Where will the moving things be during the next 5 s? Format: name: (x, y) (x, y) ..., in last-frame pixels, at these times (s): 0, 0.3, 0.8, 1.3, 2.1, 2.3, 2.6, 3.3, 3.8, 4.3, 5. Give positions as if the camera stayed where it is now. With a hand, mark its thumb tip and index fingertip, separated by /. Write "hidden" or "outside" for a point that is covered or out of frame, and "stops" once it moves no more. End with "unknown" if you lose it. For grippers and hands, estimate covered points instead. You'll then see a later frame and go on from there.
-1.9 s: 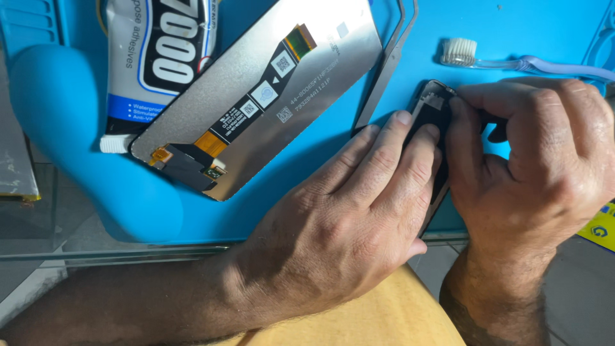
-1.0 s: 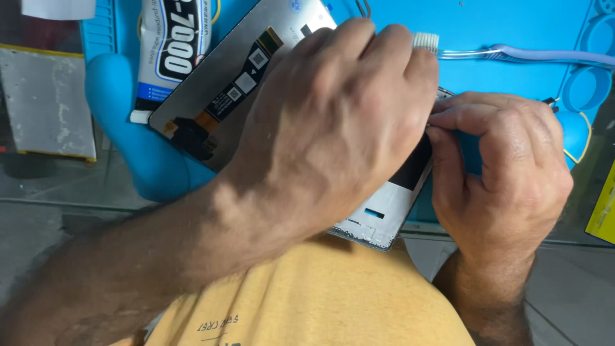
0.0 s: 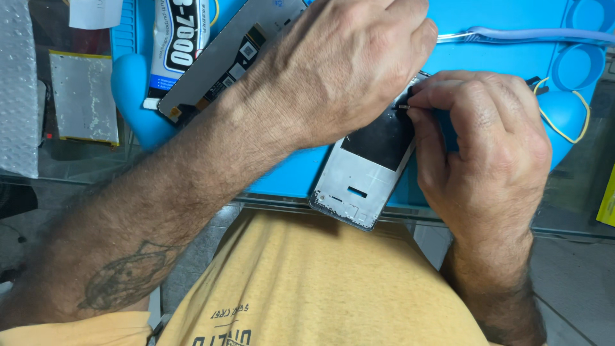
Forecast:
phone frame with black and silver plate: (373, 149) (373, 149) (374, 136) (384, 134) (380, 129) (383, 131) (386, 125) (376, 155) (376, 155) (376, 155) (384, 147)
small black precision screwdriver: (437, 111) (437, 115) (456, 89) (444, 91) (438, 92) (442, 96) (482, 82) (450, 120) (453, 120) (453, 122) (488, 119)
left hand: (404, 48)/(397, 59) (384, 46)/(395, 49) (408, 240)/(388, 125) (393, 223)/(389, 120) (393, 207)/(383, 116) (393, 213)/(386, 116) (388, 222)/(383, 123) (391, 61)/(386, 75) (432, 79)/(421, 75) (421, 61)/(412, 69) (386, 294)/(349, 233)
right hand: (419, 95)/(423, 102) (419, 98)/(423, 105) (435, 66)/(444, 75) (428, 60)/(432, 76) (416, 54)/(426, 74) (418, 59)/(427, 76) (461, 70)/(463, 78) (433, 102)/(436, 112) (441, 107)/(444, 110) (438, 107)/(444, 114) (465, 97)/(462, 103)

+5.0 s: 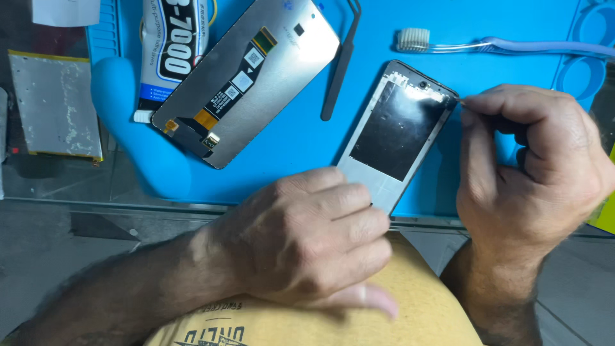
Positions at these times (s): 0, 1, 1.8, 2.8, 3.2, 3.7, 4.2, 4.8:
phone frame with black and silver plate: (392, 149) (406, 136) (409, 137) (405, 132) (415, 138) (410, 139) (412, 138) (405, 151)
small black precision screwdriver: (502, 122) (457, 82) (445, 74) (445, 70) (437, 77) (432, 76) (438, 65) (464, 107)
left hand: (407, 308)/(364, 245) (400, 217)/(386, 112) (391, 195)/(387, 107) (376, 177)/(384, 108) (397, 215)/(392, 109) (393, 217)/(387, 110) (393, 215)/(387, 109) (379, 244)/(390, 150)
right hand: (478, 97)/(476, 104) (439, 59)/(444, 62) (436, 43)/(424, 57) (429, 43)/(419, 58) (426, 41)/(415, 57) (418, 40)/(408, 57) (416, 40)/(407, 59) (442, 85)/(445, 89)

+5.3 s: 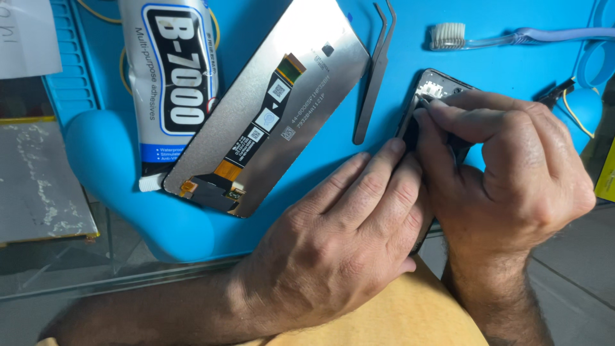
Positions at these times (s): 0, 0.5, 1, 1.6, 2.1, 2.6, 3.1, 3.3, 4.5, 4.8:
phone frame with black and silver plate: (418, 163) (417, 158) (419, 154) (427, 172) (443, 157) (450, 153) stops
small black precision screwdriver: (458, 139) (451, 142) (465, 129) (507, 163) (457, 137) (455, 137) (458, 139) (456, 138) (458, 133) (457, 128)
left hand: (422, 251)/(425, 182) (420, 211)/(416, 170) (410, 217)/(405, 183) (441, 283)/(407, 275) (422, 257)/(419, 187) (416, 234)/(417, 191) (422, 230)/(422, 189) (422, 231)/(421, 188) stops
right hand: (433, 87)/(447, 121) (424, 85)/(434, 120) (449, 90)/(447, 100) (474, 124)/(486, 146) (446, 103)/(454, 124) (440, 105)/(447, 124) (445, 108)/(446, 122) (442, 111)/(445, 125) (436, 104)/(450, 121) (437, 100)/(452, 117)

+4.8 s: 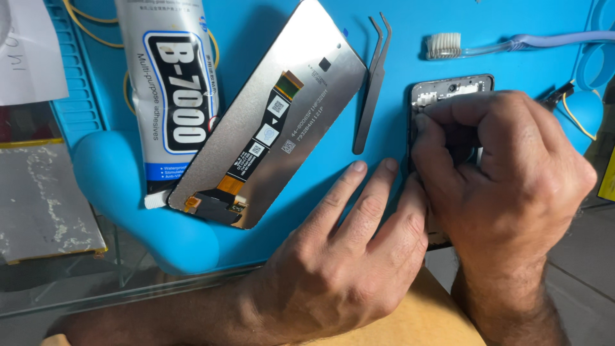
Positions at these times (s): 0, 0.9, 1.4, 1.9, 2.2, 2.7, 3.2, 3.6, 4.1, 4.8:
phone frame with black and silver plate: (455, 159) (452, 157) (455, 157) (454, 161) (444, 160) (445, 165) (445, 165) (445, 165) (479, 180) (416, 201)
small black precision screwdriver: (459, 135) (458, 137) (462, 130) (458, 120) (492, 121) (503, 131) (505, 129) (506, 138) (598, 126) (572, 167)
left hand: (424, 238)/(422, 193) (419, 241)/(422, 195) (420, 242)/(423, 194) (416, 241)/(418, 194) (420, 237)/(419, 188) (403, 175)/(400, 140) (374, 85)/(381, 85) (436, 140)/(413, 154) (454, 187)/(456, 147) (400, 238)/(426, 157)
right hand: (438, 106)/(454, 124) (438, 118)/(449, 126) (439, 108)/(450, 115) (434, 90)/(451, 104) (458, 95)/(474, 104) (473, 110)/(486, 120) (478, 116)/(496, 124) (483, 128)/(498, 136) (562, 108)/(576, 114) (537, 135)/(540, 146)

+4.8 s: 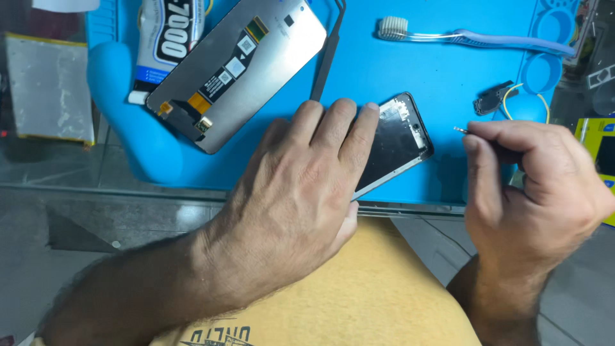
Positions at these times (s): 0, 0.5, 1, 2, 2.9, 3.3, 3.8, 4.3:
phone frame with black and silver plate: (363, 159) (363, 142) (359, 135) (362, 135) (361, 137) (360, 143) (366, 145) (365, 146)
small black precision screwdriver: (504, 150) (456, 128) (446, 126) (449, 126) (451, 132) (479, 129) (457, 135) (455, 136)
left hand: (348, 194)/(369, 112) (358, 154)/(365, 91) (350, 128)/(365, 87) (352, 111)/(361, 88) (350, 114)/(357, 88) (352, 123)/(356, 94) (353, 118)/(361, 94) (355, 118)/(357, 92)
right hand: (478, 121)/(478, 129) (439, 100)/(441, 110) (435, 93)/(437, 106) (432, 95)/(435, 112) (425, 101)/(443, 123) (449, 104)/(458, 114) (439, 112)/(439, 118) (434, 114)/(441, 120)

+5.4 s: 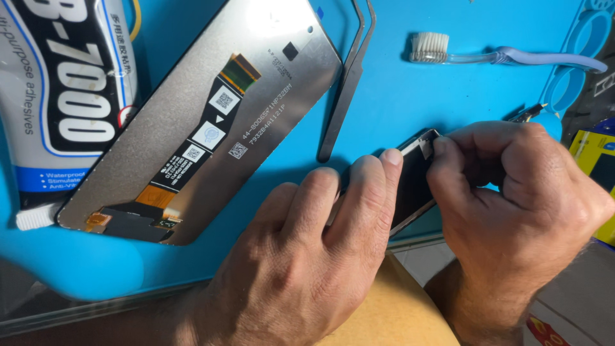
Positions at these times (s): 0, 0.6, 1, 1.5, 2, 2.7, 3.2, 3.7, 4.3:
phone frame with black and silver plate: (384, 197) (382, 201) (375, 193) (375, 193) (375, 193) (375, 189) (375, 184) (378, 188) (388, 189)
small black precision screwdriver: (479, 165) (514, 158) (504, 172) (485, 161) (490, 164) (512, 157) (490, 149) (482, 148) (478, 147)
left hand: (389, 182)/(388, 147) (380, 200)/(392, 146) (410, 201)/(411, 139) (437, 110)/(443, 137) (457, 114)/(458, 133) (468, 249)/(422, 198) (404, 244)/(390, 159) (402, 233)/(384, 147) (397, 194)/(383, 151)
right hand: (452, 136)/(465, 152) (477, 123)/(488, 139) (470, 144)/(487, 155) (467, 143)/(483, 163) (465, 146)/(478, 155) (488, 136)/(489, 144) (466, 118)/(473, 134) (461, 114)/(467, 133) (443, 114)/(453, 124)

